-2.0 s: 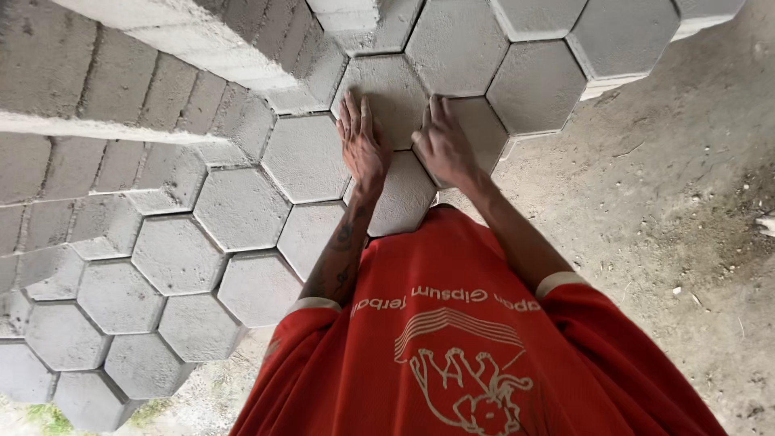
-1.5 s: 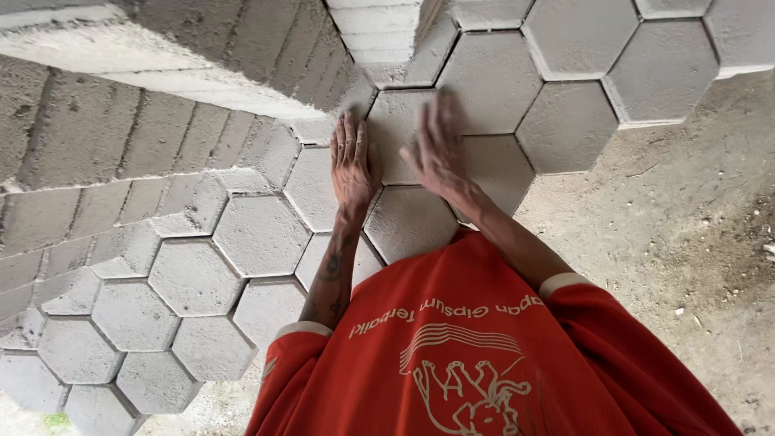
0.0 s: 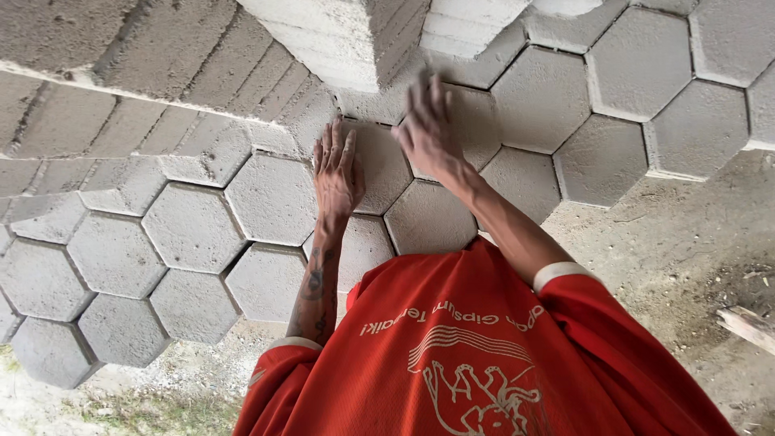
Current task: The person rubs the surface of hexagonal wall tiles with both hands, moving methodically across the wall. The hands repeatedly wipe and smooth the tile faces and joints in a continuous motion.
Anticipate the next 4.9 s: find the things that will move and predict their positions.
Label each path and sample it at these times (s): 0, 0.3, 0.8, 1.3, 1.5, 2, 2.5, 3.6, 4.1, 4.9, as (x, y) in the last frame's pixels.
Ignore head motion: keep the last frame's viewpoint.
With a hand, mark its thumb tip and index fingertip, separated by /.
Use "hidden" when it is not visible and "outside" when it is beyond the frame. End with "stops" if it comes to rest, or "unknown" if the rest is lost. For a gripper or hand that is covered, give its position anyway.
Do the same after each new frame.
left hand: (357, 162)/(355, 137) (358, 167)/(357, 142) (359, 168)/(358, 142) (367, 172)/(367, 147) (362, 172)/(362, 147) (352, 169)/(346, 144) (354, 167)/(351, 140) (327, 182)/(294, 168) (310, 236)/(296, 217) (284, 253)/(266, 231)
right hand: (396, 129)/(403, 90) (428, 144)/(451, 109) (407, 188)/(411, 147) (424, 206)/(411, 169) (413, 186)/(422, 159) (368, 135)/(385, 93) (386, 151)/(380, 134) (415, 153)/(423, 118) (363, 251)/(363, 206) (318, 270)/(336, 240)

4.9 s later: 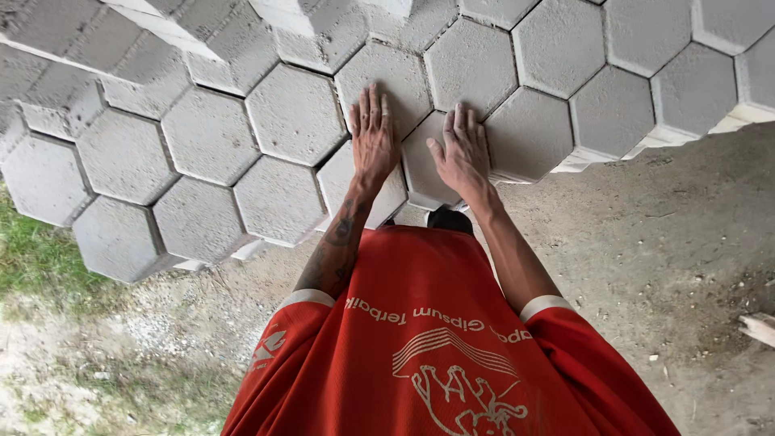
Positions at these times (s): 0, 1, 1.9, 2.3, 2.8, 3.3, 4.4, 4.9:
left hand: (397, 128)/(385, 100) (371, 94)/(360, 64) (343, 83)/(336, 55) (346, 83)/(340, 58) (349, 84)/(343, 59) (351, 89)/(342, 67) (284, 137)/(265, 112) (277, 104)/(260, 77)
right hand: (430, 148)/(451, 119) (416, 84)/(424, 44) (387, 47)/(391, 11) (362, 71)/(369, 42) (409, 84)/(427, 40) (409, 92)/(432, 55) (330, 157)/(341, 115) (332, 76)/(349, 36)

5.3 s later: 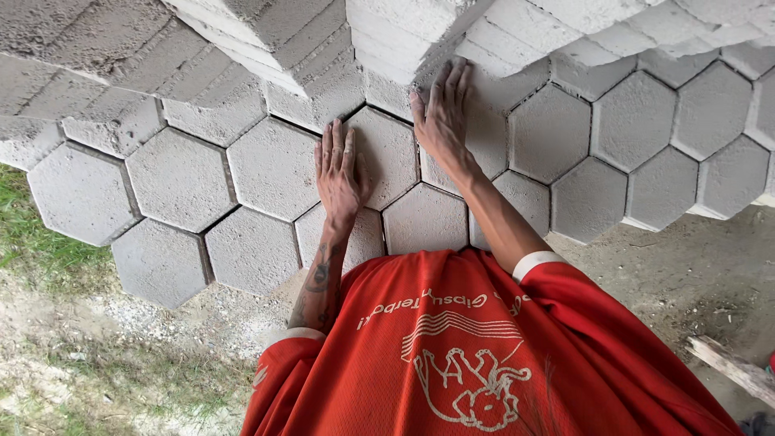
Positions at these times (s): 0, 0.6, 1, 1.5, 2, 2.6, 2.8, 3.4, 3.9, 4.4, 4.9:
left hand: (359, 162)/(353, 134) (359, 164)/(352, 136) (360, 168)/(354, 141) (360, 170)/(355, 145) (360, 170)/(355, 145) (359, 169)/(355, 143) (360, 170)/(356, 144) (362, 173)/(357, 146) (396, 210)/(382, 180) (381, 243)/(351, 210) (279, 252)/(252, 225)
right hand: (416, 100)/(450, 69) (385, 157)/(379, 127) (401, 176)/(396, 150) (415, 183)/(441, 149) (417, 170)/(429, 178) (407, 189)/(421, 154) (407, 181)/(422, 142) (414, 229)/(454, 192) (415, 229)/(452, 196) (416, 230)/(451, 198) (320, 251)/(346, 214)

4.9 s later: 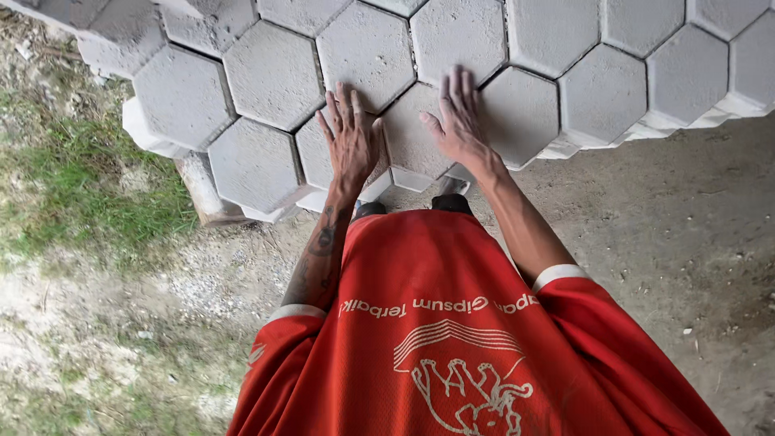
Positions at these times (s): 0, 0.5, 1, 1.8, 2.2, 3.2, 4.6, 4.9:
left hand: (381, 127)/(355, 97) (379, 109)/(356, 74) (381, 74)/(358, 37) (381, 52)/(374, 21) (380, 49)/(374, 18) (379, 49)/(374, 16) (387, 71)/(372, 33) (385, 73)/(372, 36)
right hand: (423, 119)/(448, 77) (449, 83)/(475, 51) (453, 28)/outside outside outside outside (412, 75)/(425, 79) (413, 79)/(418, 80)

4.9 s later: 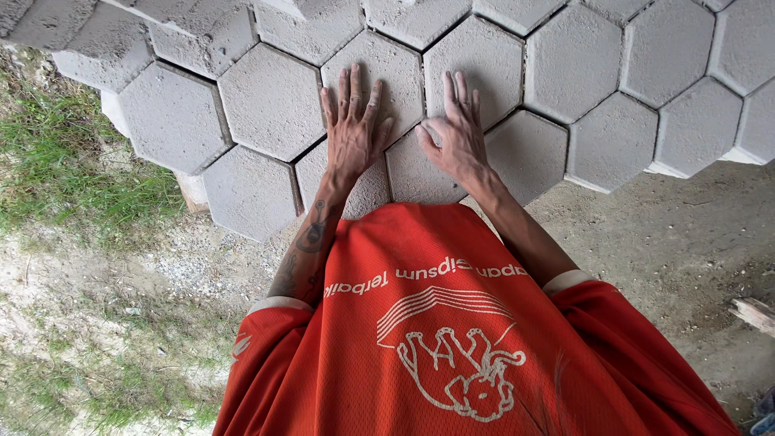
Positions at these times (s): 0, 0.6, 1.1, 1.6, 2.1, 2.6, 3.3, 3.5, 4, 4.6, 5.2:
left hand: (392, 124)/(380, 87) (377, 119)/(348, 82) (279, 140)/(251, 109) (272, 137)/(247, 107) (269, 131)/(242, 99) (274, 119)/(252, 87) (301, 81)/(287, 39) (257, 105)/(231, 70) (253, 165)/(230, 138) (264, 209)/(239, 188) (251, 217)/(225, 193)
right hand: (420, 136)/(426, 134) (415, 125)/(423, 91) (364, 126)/(392, 87) (314, 115)/(331, 69) (326, 34)/outside (309, 33)/outside (349, 69)/(368, 34) (299, 128)/(306, 83) (331, 167)/(349, 131) (341, 189)/(354, 155) (295, 190)/(321, 167)

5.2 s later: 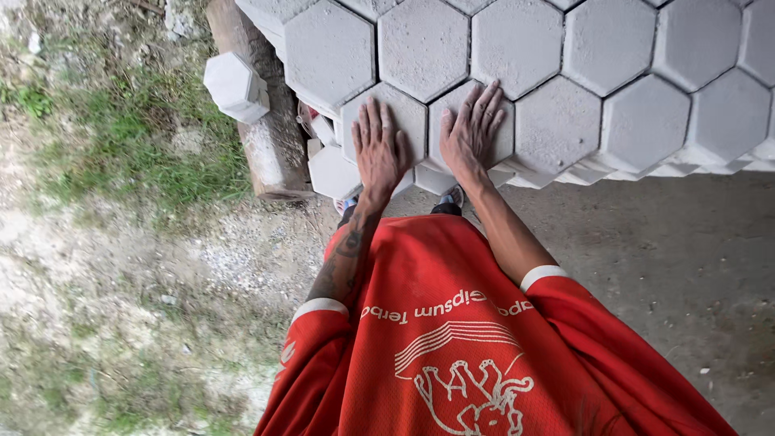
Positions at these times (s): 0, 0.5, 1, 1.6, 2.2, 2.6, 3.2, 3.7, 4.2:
left hand: (400, 139)/(384, 110) (349, 85)/(333, 52) (342, 62)/(335, 25) (338, 50)/(333, 14) (340, 55)/(335, 17) (368, 15)/outside outside (286, 31)/(271, 8) (270, 40)/(267, 7)
right hand: (447, 117)/(481, 91) (426, 119)/(453, 95) (423, 65)/(451, 38) outside (376, 4)/outside (411, 30)/outside (382, 20)/outside (303, 9)/outside outside

